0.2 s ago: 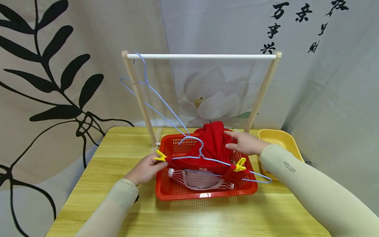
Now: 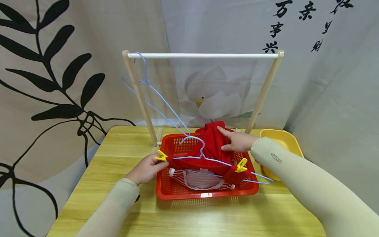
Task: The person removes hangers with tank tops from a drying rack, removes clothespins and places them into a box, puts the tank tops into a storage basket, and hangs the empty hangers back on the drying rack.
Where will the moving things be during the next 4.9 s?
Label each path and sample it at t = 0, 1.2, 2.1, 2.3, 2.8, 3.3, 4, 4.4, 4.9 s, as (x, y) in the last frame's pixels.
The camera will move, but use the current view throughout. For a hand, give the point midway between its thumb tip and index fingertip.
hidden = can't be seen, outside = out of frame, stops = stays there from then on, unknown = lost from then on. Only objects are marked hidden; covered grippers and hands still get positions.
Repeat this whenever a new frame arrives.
red tank top: (214, 151) (215, 152) (214, 155) (214, 155) (214, 156) (214, 156) (214, 161) stops
right hand: (216, 138) (221, 140) (215, 142) (212, 144) (215, 150) (214, 147) (218, 148) (220, 152) (215, 156)

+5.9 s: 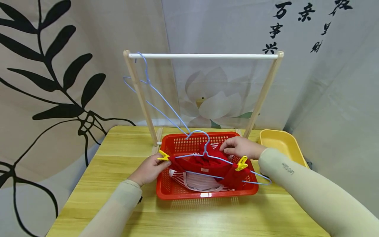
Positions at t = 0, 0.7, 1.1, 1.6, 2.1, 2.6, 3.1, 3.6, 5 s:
light blue wire hanger: (205, 155) (205, 149) (205, 146) stops
yellow clothespin: (242, 164) (240, 152) (239, 149) (240, 152) stops
right hand: (219, 152) (233, 142) (232, 152) (229, 160) (228, 160) (232, 153) stops

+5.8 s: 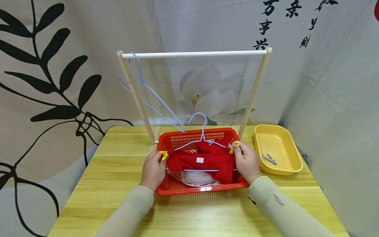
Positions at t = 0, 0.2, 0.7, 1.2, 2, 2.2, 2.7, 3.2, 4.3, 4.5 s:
yellow clothespin: (234, 147) (235, 146) (236, 146) (240, 145) (250, 139) (259, 137) (273, 143) (273, 153) (269, 158) (269, 158)
right hand: (228, 146) (229, 145) (232, 144) (237, 143) (243, 137) (252, 134) (267, 139) (267, 152) (269, 155) (269, 156)

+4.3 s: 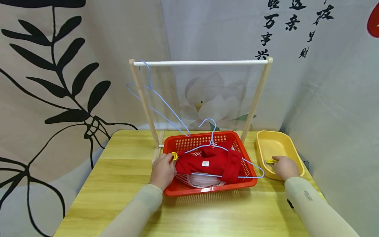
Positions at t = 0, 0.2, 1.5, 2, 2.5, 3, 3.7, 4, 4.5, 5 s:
red tank top: (212, 162) (212, 162) (212, 162) (212, 162) (211, 163) (205, 163) (220, 153) stops
right hand: (271, 160) (270, 160) (269, 154) (248, 145) (223, 147) (202, 151) (178, 153) (172, 156) stops

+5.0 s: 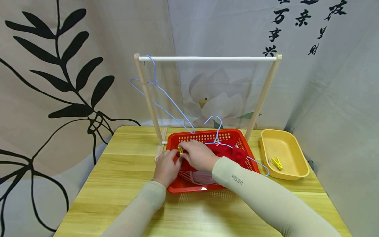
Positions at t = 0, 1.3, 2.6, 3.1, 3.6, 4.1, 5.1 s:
red tank top: (223, 152) (225, 151) (209, 161) (216, 161) stops
light blue wire hanger: (217, 144) (218, 143) (219, 135) (218, 144) stops
yellow clothespin: (181, 150) (185, 151) (208, 144) (233, 139) (262, 138) (281, 144) (276, 160)
right hand: (176, 153) (180, 154) (203, 148) (228, 141) (256, 139) (276, 143) (273, 160)

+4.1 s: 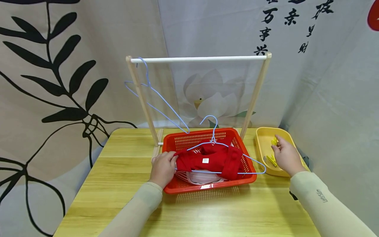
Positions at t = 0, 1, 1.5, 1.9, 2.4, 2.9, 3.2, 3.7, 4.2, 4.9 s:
yellow clothespin: (275, 142) (271, 157) stops
right hand: (270, 140) (268, 158) (267, 159) (267, 160) (267, 161) (267, 161) (267, 161) (268, 161) (269, 158) (248, 141)

